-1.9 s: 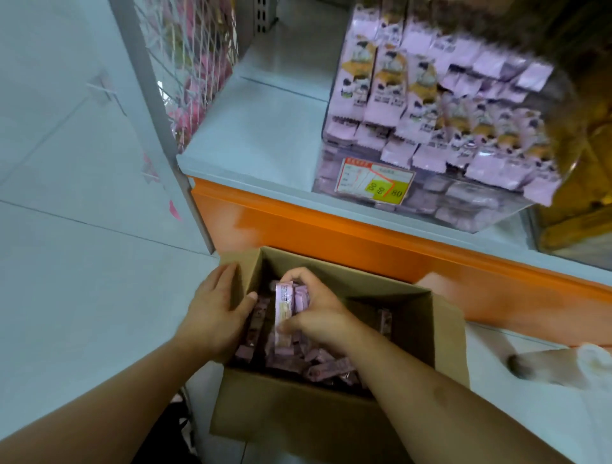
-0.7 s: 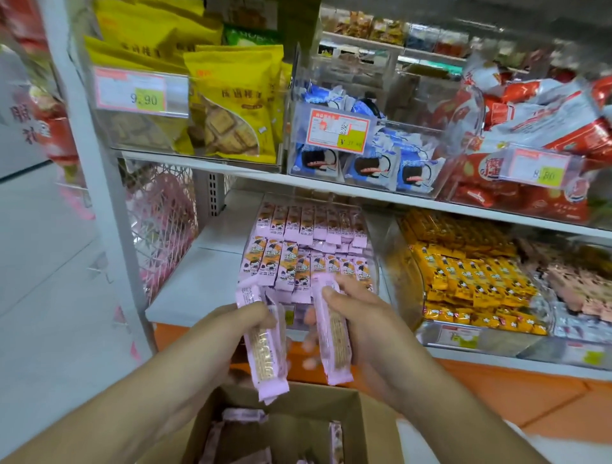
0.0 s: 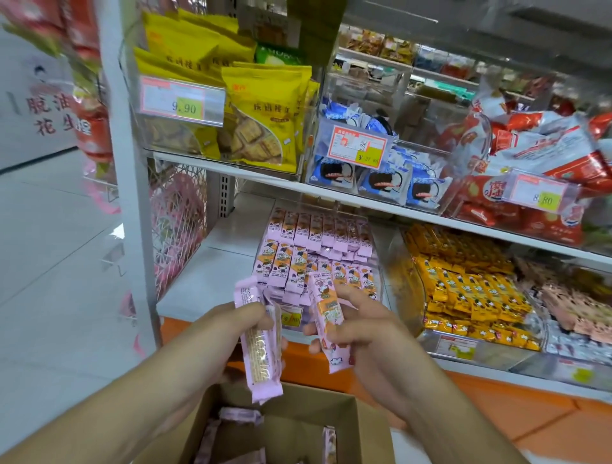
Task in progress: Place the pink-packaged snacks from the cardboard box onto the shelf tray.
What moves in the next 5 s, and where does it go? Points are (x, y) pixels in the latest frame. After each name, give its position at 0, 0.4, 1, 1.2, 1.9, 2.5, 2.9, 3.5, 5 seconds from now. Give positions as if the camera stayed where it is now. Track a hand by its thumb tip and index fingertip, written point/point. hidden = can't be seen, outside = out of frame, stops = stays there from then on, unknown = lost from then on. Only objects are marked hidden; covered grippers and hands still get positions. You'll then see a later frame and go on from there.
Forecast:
pink snack bar: (330, 320) (341, 289) (315, 274) stops
pink snack bar: (274, 335) hidden hidden hidden (291, 332) (300, 309) (296, 289) (328, 276) hidden
pink snack bar: (257, 341) (256, 335) (253, 326) (257, 324) (257, 341) (255, 327) (250, 324) (256, 330) (276, 302)
right hand: (327, 343)/(316, 291) (340, 284)/(348, 271) (323, 255)/(318, 259) (316, 279)/(316, 261) (289, 308)/(289, 277) (319, 292)/(313, 268) (286, 325)/(297, 270) (325, 287)/(329, 268) (277, 341)/(292, 285)

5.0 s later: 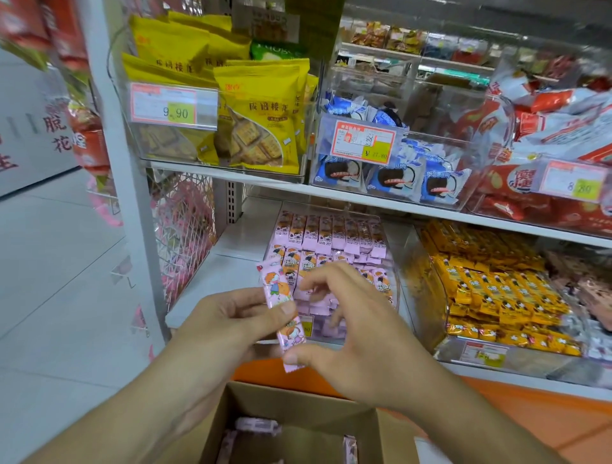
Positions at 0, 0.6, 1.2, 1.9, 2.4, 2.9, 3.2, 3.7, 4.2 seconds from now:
pink snack bar: (283, 314) (302, 329) (346, 281) (359, 284) stops
left hand: (292, 311)/(300, 303) (310, 325)/(304, 318) (302, 292)/(307, 276) (294, 306)/(297, 265) (227, 396)/(230, 372) (216, 418)/(225, 390) stops
right hand: (283, 359)/(298, 296) (291, 380)/(291, 268) (333, 317)/(340, 246) (353, 298)/(358, 250) (280, 441)/(275, 401) outside/(263, 413) outside/(253, 429) outside/(249, 442) outside/(251, 428)

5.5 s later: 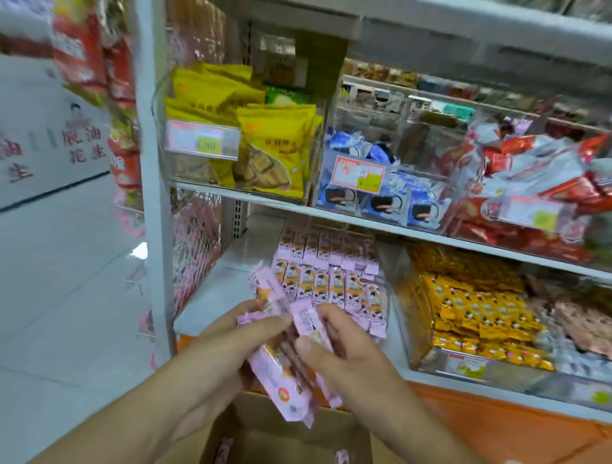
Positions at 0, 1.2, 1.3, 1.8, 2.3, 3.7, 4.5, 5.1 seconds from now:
pink snack bar: (316, 349) (358, 334) (356, 333) (374, 319) (384, 305) hidden (366, 290) (366, 290)
pink snack bar: (273, 301) (276, 309) (277, 310) (278, 306) (281, 308) (317, 332) (300, 307) (325, 329)
pink snack bar: (277, 378) (265, 371) (265, 371) (265, 369) (268, 368) (288, 401) (280, 362) (298, 379)
pink snack bar: hidden hidden hidden hidden hidden (272, 418) (280, 406) (287, 397)
left hand: (294, 330)/(295, 313) (287, 321)/(288, 314) (285, 320)/(287, 313) (288, 318)/(284, 307) (293, 319)/(290, 309) (332, 352)/(320, 331) (297, 302)/(301, 315) (328, 318)/(321, 326)
right hand: (297, 344)/(294, 329) (356, 318)/(333, 305) (359, 321)/(335, 306) (379, 315)/(380, 301) (378, 322)/(388, 276) (315, 314)/(315, 288) (299, 348)/(325, 333) (318, 368)/(315, 279)

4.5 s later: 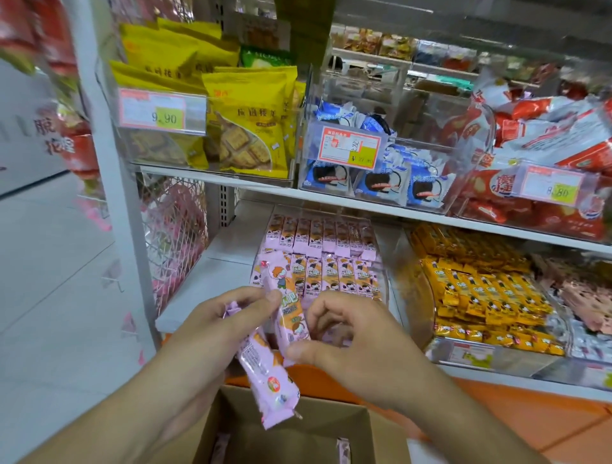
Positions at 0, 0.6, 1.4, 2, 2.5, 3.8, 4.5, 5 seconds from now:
pink snack bar: (285, 306) (314, 330) (379, 294) (381, 288) stops
pink snack bar: (263, 371) (285, 390) (277, 387) (281, 323) (301, 307) (272, 280) (276, 223) (272, 223)
pink snack bar: (265, 422) (272, 412) (263, 404) (251, 363) (230, 381) (222, 363) (212, 332) (244, 314)
left hand: (281, 301)/(287, 315) (318, 318)/(312, 324) (299, 316)/(298, 328) (274, 278)/(262, 301) (276, 310)/(279, 315) (253, 284)/(261, 293) (225, 279)/(231, 280) (239, 302)/(242, 270)
right hand: (286, 354)/(315, 334) (308, 375)/(302, 272) (374, 309)/(374, 261) (284, 347)/(288, 317) (325, 319)/(315, 285) (257, 313)/(273, 254) (267, 220)/(271, 199) (236, 340)/(249, 284)

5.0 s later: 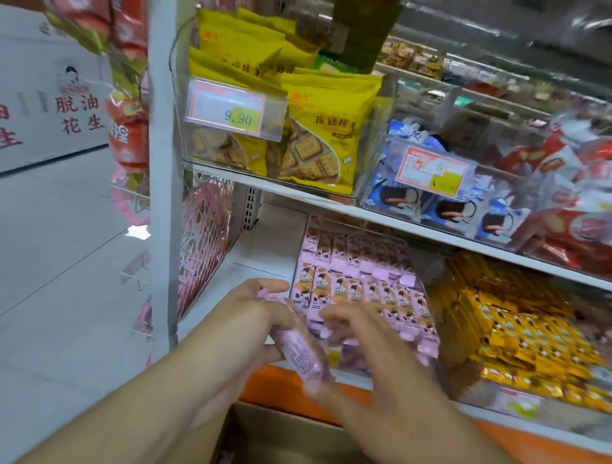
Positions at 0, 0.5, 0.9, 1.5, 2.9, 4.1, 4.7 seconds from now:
pink snack bar: (297, 342) (339, 339) (348, 363) (344, 308) (328, 238) stops
left hand: (297, 329)/(295, 291) (323, 325)/(330, 323) (356, 393)/(345, 365) (312, 298)/(320, 291) (246, 439)/(245, 411) (220, 457)/(227, 414) (223, 459)/(229, 416)
right hand: (302, 379)/(314, 313) (365, 374)/(371, 352) (386, 348)/(399, 315) (330, 343)/(356, 279) outside/(314, 455) outside outside

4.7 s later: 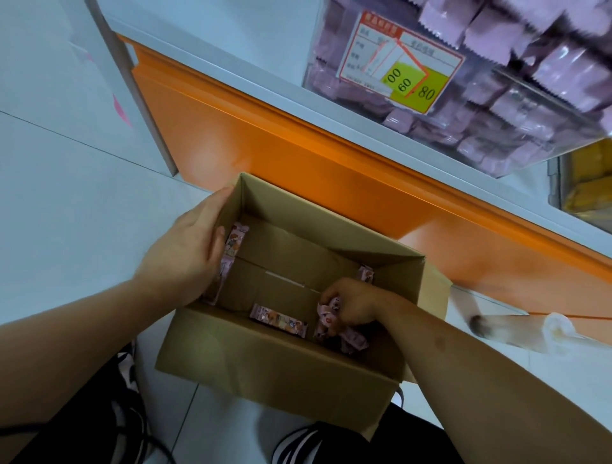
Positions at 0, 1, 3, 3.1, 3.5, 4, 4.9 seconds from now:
pink snack bar: (329, 316) hidden outside stops

